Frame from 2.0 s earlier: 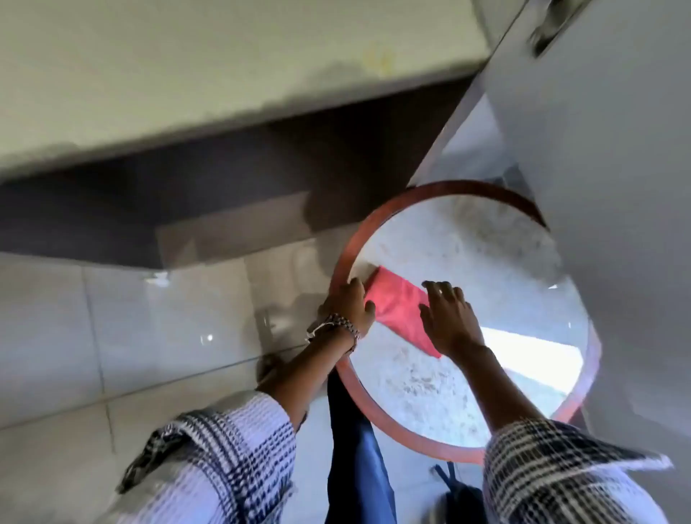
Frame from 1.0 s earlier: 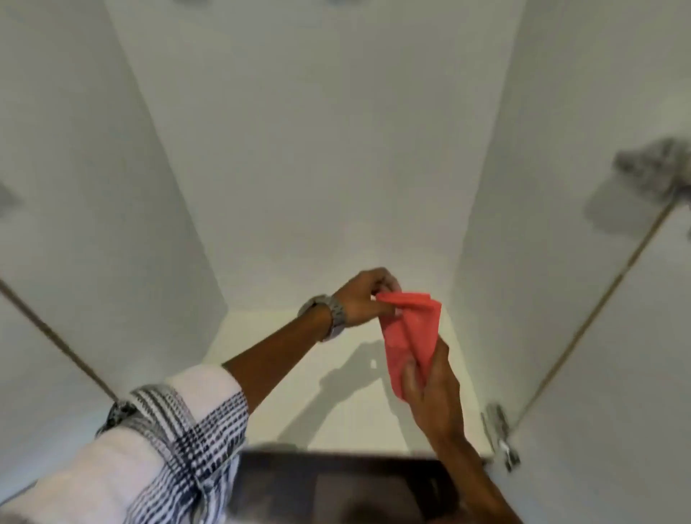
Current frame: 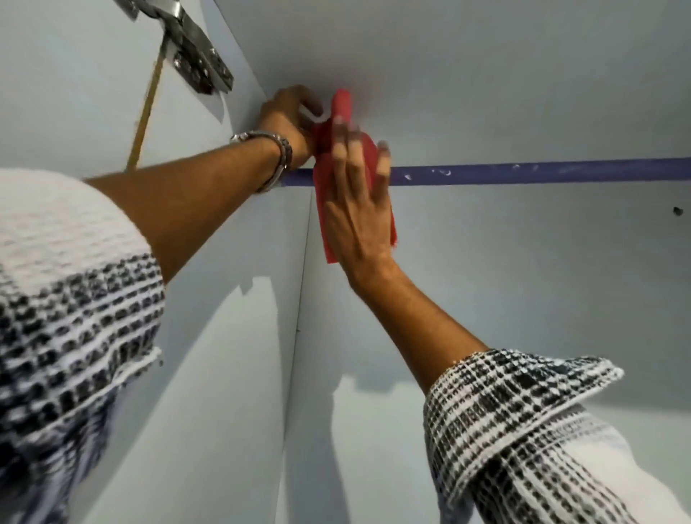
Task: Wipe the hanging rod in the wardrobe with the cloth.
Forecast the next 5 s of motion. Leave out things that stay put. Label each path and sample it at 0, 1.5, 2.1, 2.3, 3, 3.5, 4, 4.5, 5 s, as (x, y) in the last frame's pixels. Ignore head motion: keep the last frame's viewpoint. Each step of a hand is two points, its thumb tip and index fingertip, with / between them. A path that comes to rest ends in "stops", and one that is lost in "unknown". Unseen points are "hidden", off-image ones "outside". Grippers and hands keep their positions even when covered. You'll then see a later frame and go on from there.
red cloth: (354, 178) (583, 216) outside outside outside outside (551, 216) (473, 209) (335, 213)
left hand: (321, 127)/(315, 115) (477, 215)/(452, 162) (600, 229)/(596, 157) (643, 233)/(642, 154) unknown
right hand: (337, 213)/(338, 152) (581, 186)/(615, 161) outside outside unknown

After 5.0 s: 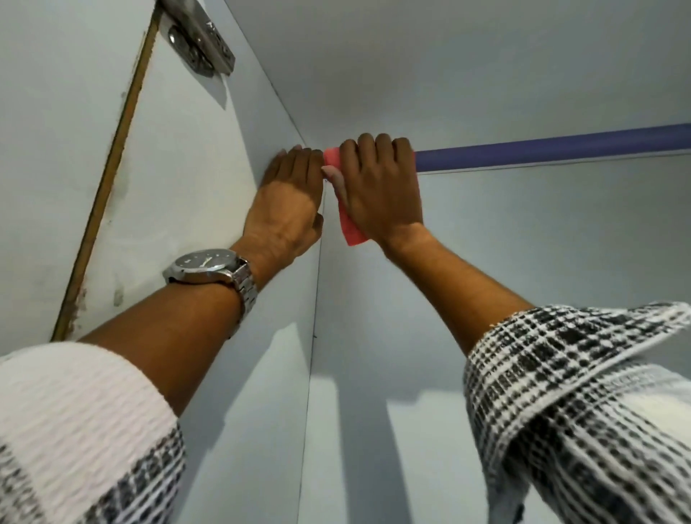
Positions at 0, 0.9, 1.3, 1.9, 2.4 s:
red cloth: (351, 205) (476, 200) (670, 171) outside outside
left hand: (313, 212)/(317, 157) (374, 214)/(361, 152) (500, 204)/(484, 139) outside outside
right hand: (335, 167)/(369, 161) (469, 126)/(492, 148) (655, 98)/outside outside outside

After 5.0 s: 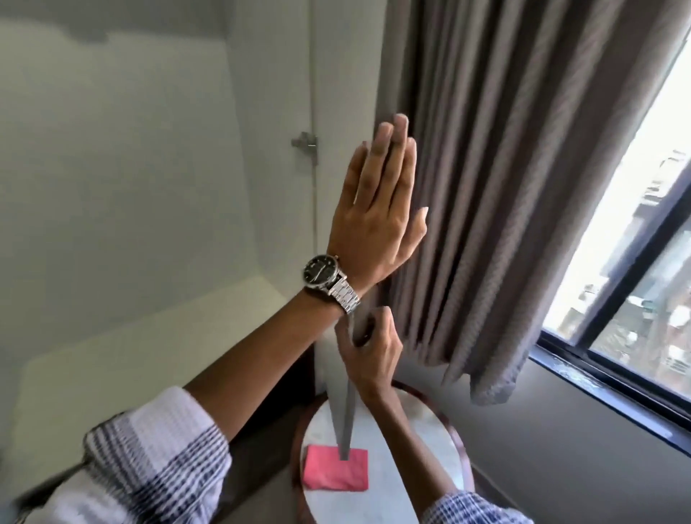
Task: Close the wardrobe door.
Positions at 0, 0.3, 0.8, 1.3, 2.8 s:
right wardrobe door: (362, 216) (273, 169) (255, 187) (241, 176) (241, 176)
left hand: (419, 198)/(397, 141) (246, 158)/(199, 101) (165, 139)/(127, 103) (106, 139)/(56, 94) (103, 154)/(59, 103)
right hand: (344, 319)/(365, 323) (202, 311)/(240, 269) (161, 275)/(198, 243) (128, 295)/(167, 259) (137, 274)/(155, 234)

